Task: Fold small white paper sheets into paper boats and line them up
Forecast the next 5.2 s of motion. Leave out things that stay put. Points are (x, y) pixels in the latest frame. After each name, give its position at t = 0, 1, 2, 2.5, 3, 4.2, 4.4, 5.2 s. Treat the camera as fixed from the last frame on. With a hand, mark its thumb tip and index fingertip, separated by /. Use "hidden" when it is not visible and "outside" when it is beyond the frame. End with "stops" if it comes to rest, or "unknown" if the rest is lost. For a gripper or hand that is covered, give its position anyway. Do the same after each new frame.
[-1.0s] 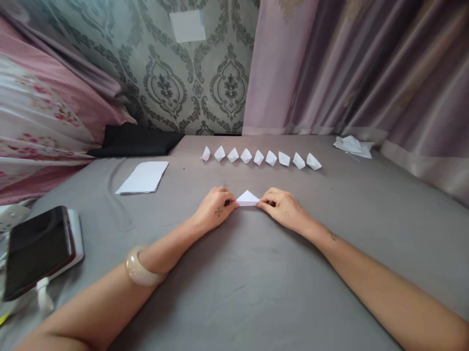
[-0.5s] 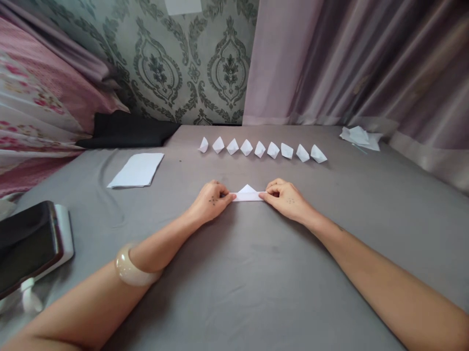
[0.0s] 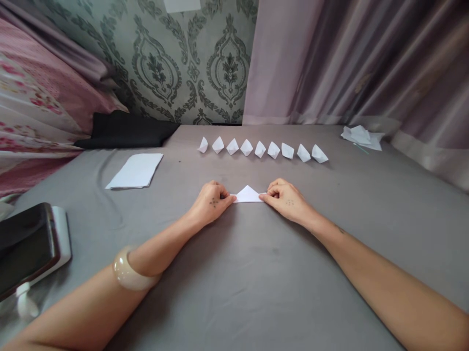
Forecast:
folded white paper sheet: (248, 195) (249, 194) (246, 176) (257, 192) (249, 186) (246, 180) (243, 177) (247, 174)
left hand: (234, 197)/(228, 202) (235, 214)/(237, 216) (237, 184)/(238, 192) (248, 188)/(250, 187) (243, 180)/(246, 181) (242, 181)/(245, 178) (238, 178)/(241, 176) (248, 175)/(253, 171)
right hand: (262, 196)/(269, 203) (267, 209)/(257, 209) (260, 182)/(261, 172) (249, 197)/(249, 198) (258, 190)/(256, 187) (252, 196)/(247, 174) (255, 193)/(251, 183) (255, 178)/(253, 169)

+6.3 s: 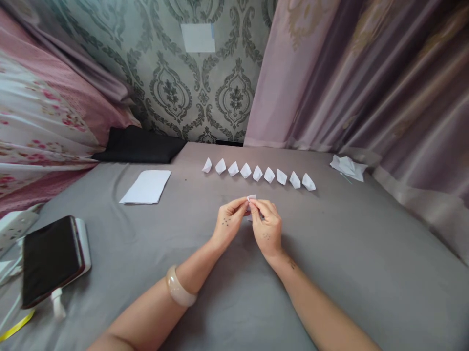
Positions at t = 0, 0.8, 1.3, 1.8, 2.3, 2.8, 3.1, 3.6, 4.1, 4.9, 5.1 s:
folded white paper sheet: (251, 203) (245, 215) (243, 216) (244, 219) (245, 222) (243, 223) (239, 222) (245, 220) (247, 227) (244, 217) (244, 213)
left hand: (251, 203)/(254, 198) (247, 200)/(249, 200) (246, 198)/(248, 200) (246, 200)/(245, 202) (244, 203)/(244, 205) (244, 202)/(244, 206) (243, 202)/(244, 206) (246, 202)/(246, 204) (248, 206)/(248, 210) (242, 200)/(241, 203) (238, 197)/(237, 200)
right hand: (254, 205)/(248, 201) (248, 205)/(245, 209) (239, 211)/(239, 211) (245, 205)/(247, 207) (247, 206)/(245, 203) (250, 210)/(240, 203) (249, 216)/(237, 204) (250, 204)/(244, 209) (246, 209)/(244, 212) (244, 212)/(239, 215) (239, 220)/(238, 223)

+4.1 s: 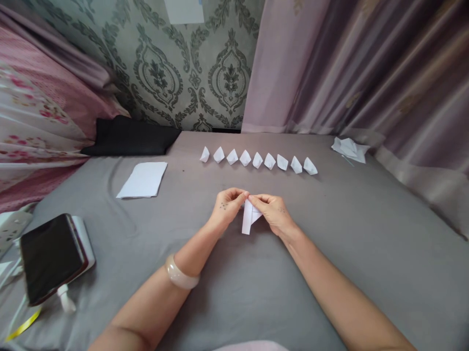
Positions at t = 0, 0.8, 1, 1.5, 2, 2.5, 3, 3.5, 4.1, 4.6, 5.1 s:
folded white paper sheet: (250, 214) (247, 205) (247, 201) (250, 195) (254, 190) (257, 198) (250, 200) (248, 188) stops
left hand: (251, 193)/(250, 197) (244, 188)/(243, 191) (239, 185)/(239, 188) (232, 189)/(239, 178) (256, 197)/(258, 195) (257, 195)/(254, 192) (248, 189)/(248, 190) (246, 187)/(246, 186) (247, 189)/(250, 186) (249, 189)/(250, 186) (252, 191)/(254, 185)
right hand: (249, 196)/(246, 199) (246, 200)/(241, 202) (242, 208)/(241, 211) (252, 204)/(252, 206) (274, 177)/(269, 188) (258, 193)/(257, 190) (251, 197)/(253, 194) (254, 199)/(247, 186) (254, 197)/(248, 184) (256, 194)/(253, 190) (257, 194)/(255, 190)

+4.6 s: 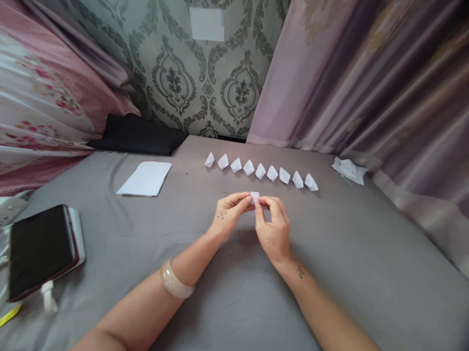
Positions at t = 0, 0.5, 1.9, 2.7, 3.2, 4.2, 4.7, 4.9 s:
folded white paper sheet: (255, 198) (255, 197) (254, 197) (255, 203) (255, 207) (249, 213) (260, 208) (259, 209)
left hand: (253, 199)/(254, 195) (255, 201)/(257, 195) (254, 201)/(256, 196) (257, 204)/(259, 199) (255, 201)/(259, 199) (252, 198)/(249, 190) (260, 207)/(257, 209) (260, 208)/(257, 211)
right hand: (259, 205)/(257, 201) (260, 205)/(259, 201) (259, 204)/(253, 197) (258, 201)/(254, 201) (258, 201)/(253, 202) (251, 202)/(252, 200) (259, 198)/(260, 196) (263, 196)/(263, 194)

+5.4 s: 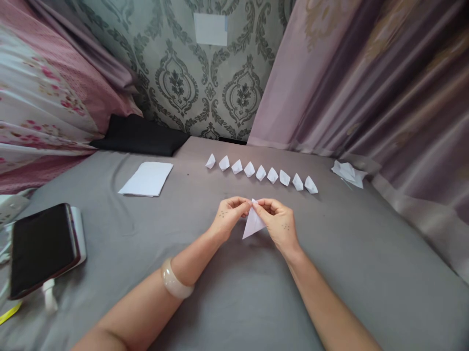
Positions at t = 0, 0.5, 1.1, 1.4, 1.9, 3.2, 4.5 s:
folded white paper sheet: (253, 222) (248, 223) (245, 225) (252, 224) (251, 226) (258, 215) (244, 208)
left hand: (254, 204)/(253, 206) (248, 205)/(249, 205) (251, 201)/(246, 209) (256, 202)/(253, 208) (256, 204)/(252, 209) (259, 219)/(259, 216) (244, 208)/(249, 199)
right hand: (255, 203)/(255, 204) (256, 210)/(247, 204) (256, 214)/(246, 208) (256, 206)/(253, 210) (254, 211)/(254, 212) (262, 208)/(260, 206) (256, 214)/(252, 213)

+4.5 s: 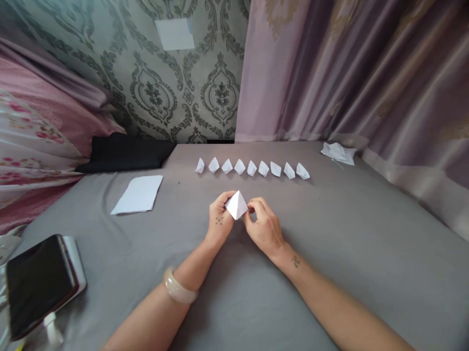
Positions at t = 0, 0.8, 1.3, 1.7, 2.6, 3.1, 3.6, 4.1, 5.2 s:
folded white paper sheet: (237, 206) (251, 212) (252, 220) (244, 211) (249, 210) (252, 209) (256, 197) (253, 205) (257, 226)
left hand: (237, 207)/(240, 196) (252, 213)/(251, 199) (256, 213)/(257, 215) (247, 205)/(247, 208) (249, 206)/(242, 213) (248, 202)/(243, 213) (252, 205)/(250, 207) (248, 207)/(250, 207) (249, 237)/(262, 236)
right hand: (250, 210)/(246, 210) (255, 200)/(254, 204) (250, 205)/(251, 209) (244, 209)/(242, 213) (244, 215)/(243, 213) (246, 215)/(246, 212) (250, 201)/(250, 200) (250, 205)/(249, 203) (269, 232)/(257, 232)

